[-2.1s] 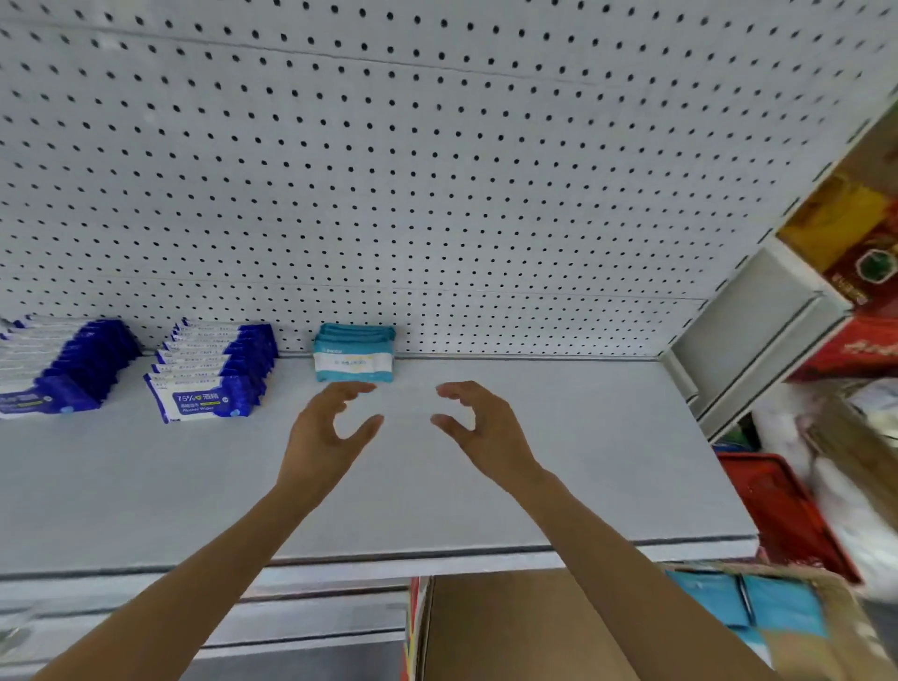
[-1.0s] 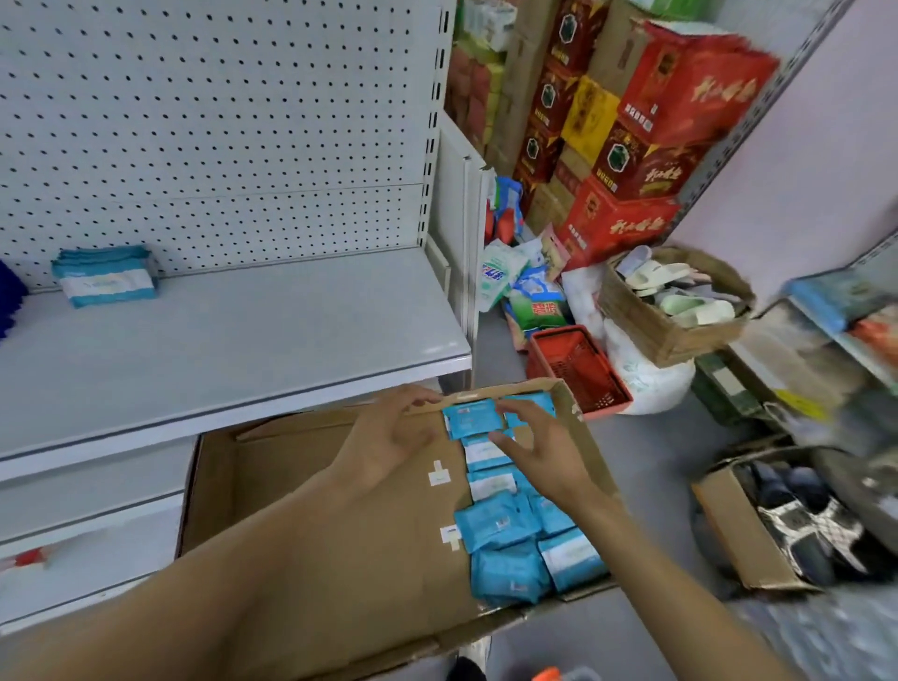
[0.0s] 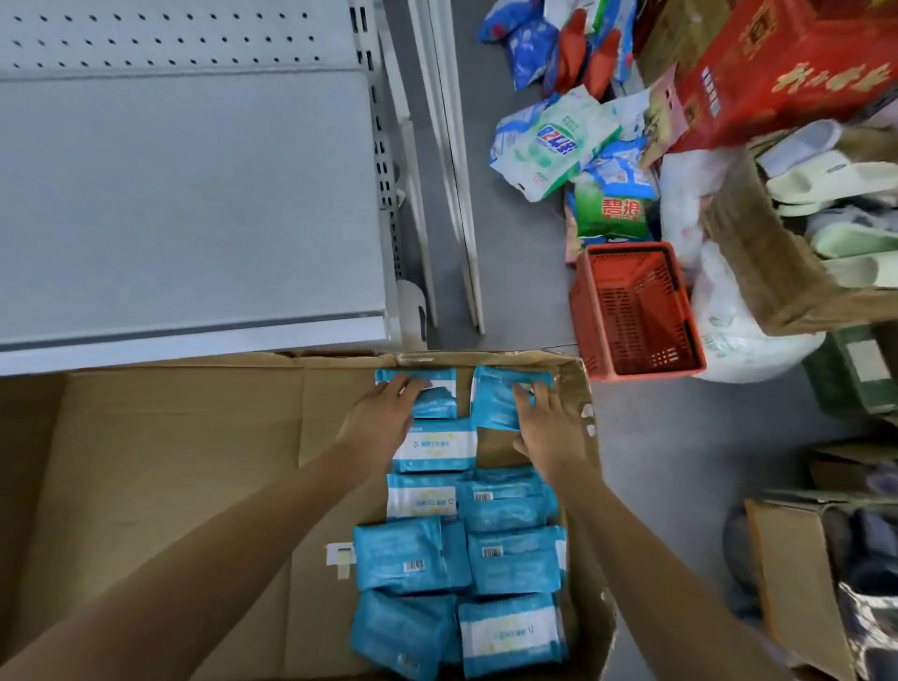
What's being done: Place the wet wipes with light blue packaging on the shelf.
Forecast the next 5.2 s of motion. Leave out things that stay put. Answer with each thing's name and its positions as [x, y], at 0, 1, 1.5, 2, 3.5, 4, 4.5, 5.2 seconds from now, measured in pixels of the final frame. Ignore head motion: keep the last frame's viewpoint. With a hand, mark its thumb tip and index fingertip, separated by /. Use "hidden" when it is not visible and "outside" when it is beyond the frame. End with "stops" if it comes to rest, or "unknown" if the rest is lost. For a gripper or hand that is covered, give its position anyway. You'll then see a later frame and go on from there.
light blue wet wipes pack: [425, 393] outside outside outside outside outside outside outside
light blue wet wipes pack: [508, 396] outside outside outside outside hidden hidden hidden
left hand: [407, 415]/[424, 379] outside unknown
right hand: [518, 440]/[522, 388] outside outside outside outside outside outside unknown

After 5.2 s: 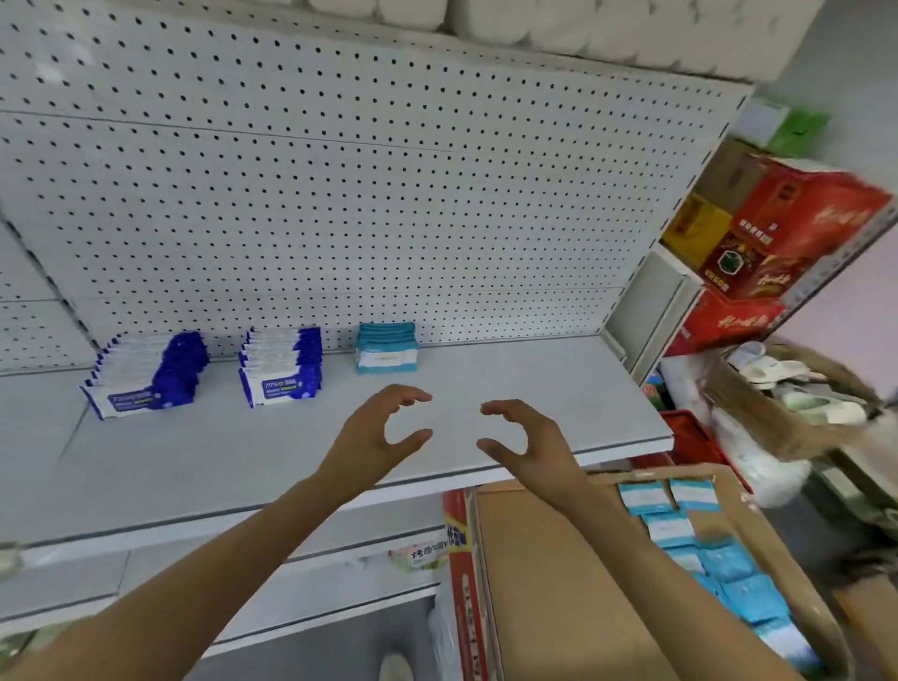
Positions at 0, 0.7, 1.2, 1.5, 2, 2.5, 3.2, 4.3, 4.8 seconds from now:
light blue wet wipes pack: [644, 497] [644, 497] [644, 497] [649, 500] [663, 497] [582, 526] [385, 485] [372, 396] [388, 380]
light blue wet wipes pack: [695, 493] [695, 493] [695, 493] [688, 491] [697, 497] [630, 521] [434, 444] [390, 355] [392, 353]
left hand: [433, 431]/[430, 399] [668, 543]/[671, 522] [676, 498]/[664, 479] [653, 506]/[647, 478] [675, 488]/[660, 475] [584, 525]/[563, 509] [357, 491]/[357, 486] [359, 398]/[347, 389] [368, 385]/[368, 374]
right hand: [480, 439]/[483, 410] [728, 563]/[726, 542] [728, 500]/[722, 485] [701, 501]/[695, 475] [704, 502]/[703, 494] [633, 530]/[629, 517] [446, 452]/[456, 445] [403, 351]/[413, 355] [415, 369]/[415, 366]

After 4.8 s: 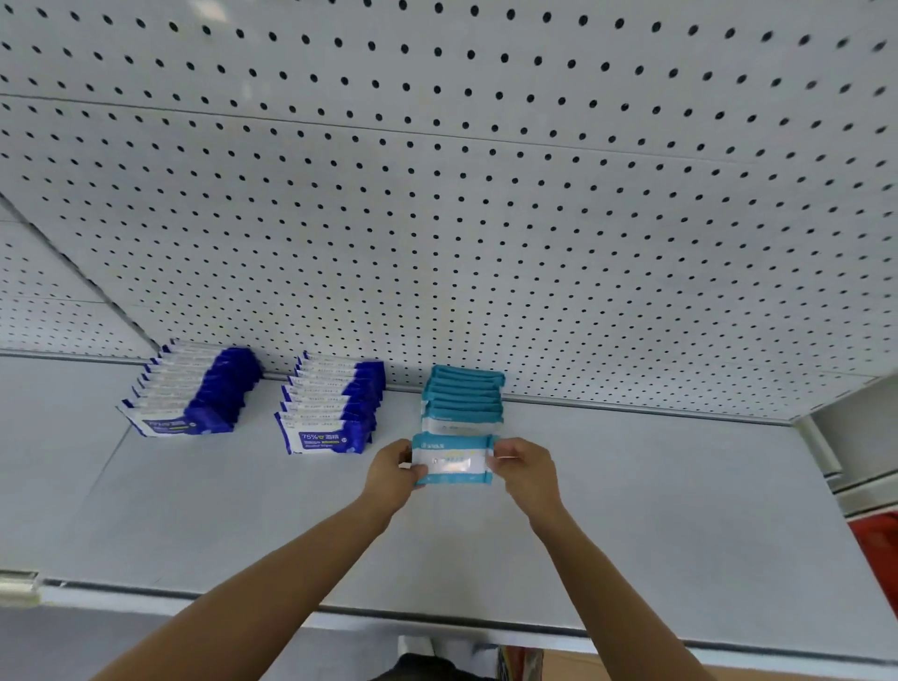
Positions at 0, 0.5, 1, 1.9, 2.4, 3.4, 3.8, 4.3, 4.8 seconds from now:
light blue wet wipes pack: [452, 459] [457, 437] stops
left hand: [421, 469]/[424, 452] [427, 442]/[418, 434] [428, 432]/[422, 417] outside outside outside outside outside outside
right hand: [490, 457]/[490, 451] [493, 435]/[496, 434] [505, 431]/[511, 417] outside outside outside outside outside outside

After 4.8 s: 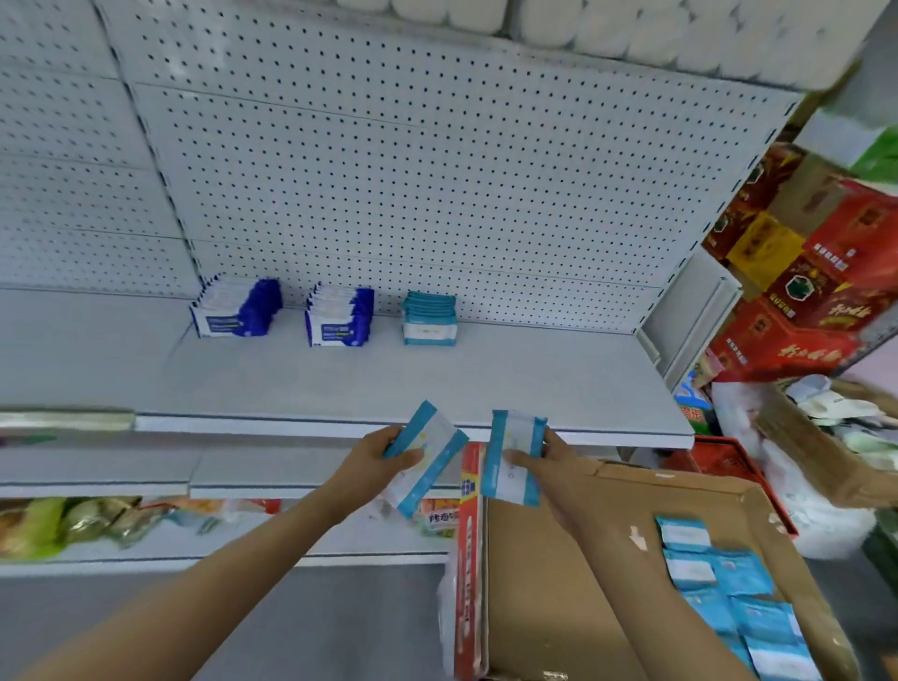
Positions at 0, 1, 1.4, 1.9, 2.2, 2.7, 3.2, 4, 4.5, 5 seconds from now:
light blue wet wipes pack: [424, 458] [369, 367] [388, 354] [408, 352] [418, 350] [436, 347] [433, 351] [434, 351] [431, 344] [432, 337]
light blue wet wipes pack: [514, 456] [436, 345] [430, 331] [430, 331] [430, 330] [430, 330] [430, 330] [430, 330] hidden hidden
left hand: [423, 446]/[421, 439] [364, 364]/[357, 346] [378, 343]/[377, 344] [397, 343]/[396, 340] [408, 342]/[402, 340] [426, 340]/[426, 336] [430, 334]/[425, 323] [416, 347]/[413, 347] [412, 341]/[408, 340] [408, 329]/[402, 326]
right hand: [505, 456]/[514, 439] [447, 350]/[454, 346] [444, 336]/[447, 335] [445, 330]/[448, 327] [451, 332]/[463, 327] [448, 344]/[448, 338] [439, 336]/[435, 332] [445, 348]/[451, 345] [446, 339]/[451, 339] [445, 335]/[453, 333]

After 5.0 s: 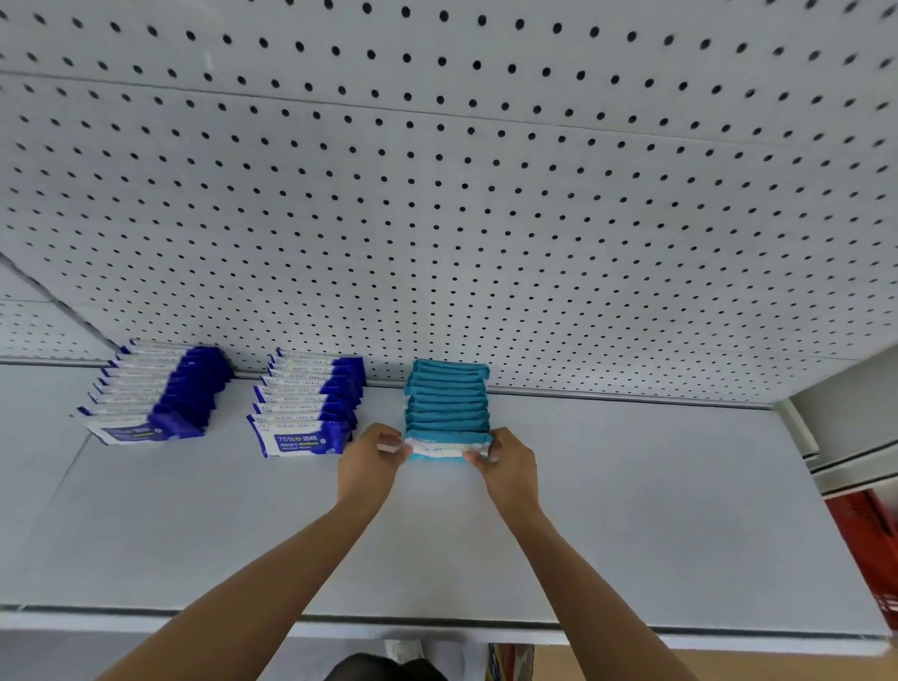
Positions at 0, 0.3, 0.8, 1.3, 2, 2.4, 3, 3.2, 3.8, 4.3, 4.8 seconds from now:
left hand: [408, 445]/[399, 439] [398, 460]/[393, 427] outside outside outside outside outside outside outside outside outside
right hand: [467, 451]/[482, 443] [485, 454]/[500, 429] outside outside outside outside outside outside outside outside outside

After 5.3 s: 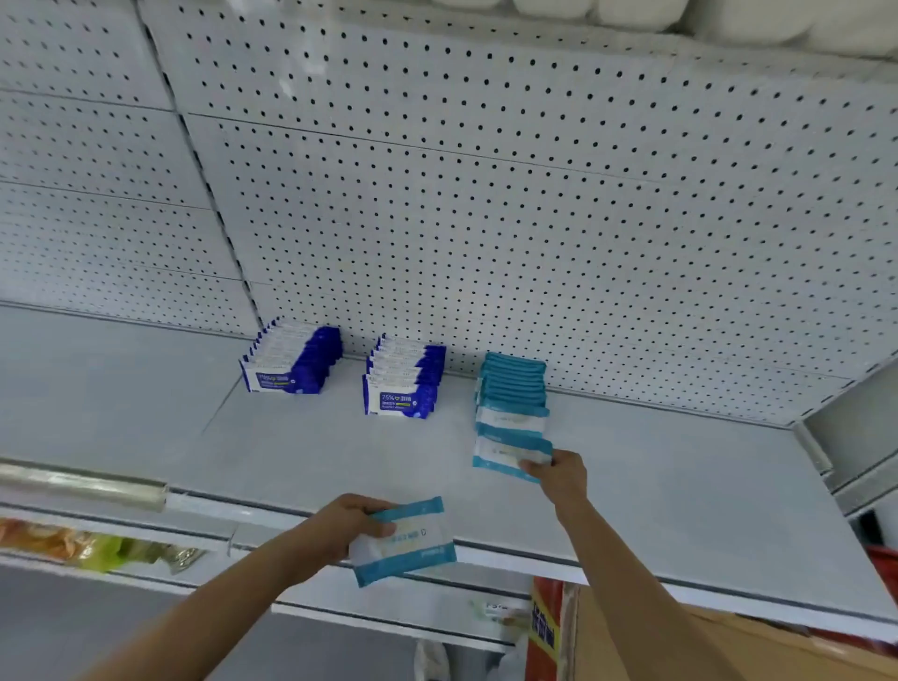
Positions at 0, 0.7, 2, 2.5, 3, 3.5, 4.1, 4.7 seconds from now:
light blue wet wipes pack: [403, 541] [451, 456] [512, 429] [509, 434] [509, 434] [509, 434] hidden hidden
light blue wet wipes pack: [511, 452] [511, 425] hidden hidden hidden hidden hidden hidden
left hand: [392, 539]/[403, 516] [461, 433]/[450, 431] [484, 426]/[480, 424] [495, 452]/[497, 421] outside outside outside outside
right hand: [520, 463]/[528, 461] [523, 429]/[540, 430] [526, 435]/[532, 429] [544, 460]/[551, 433] outside outside outside outside

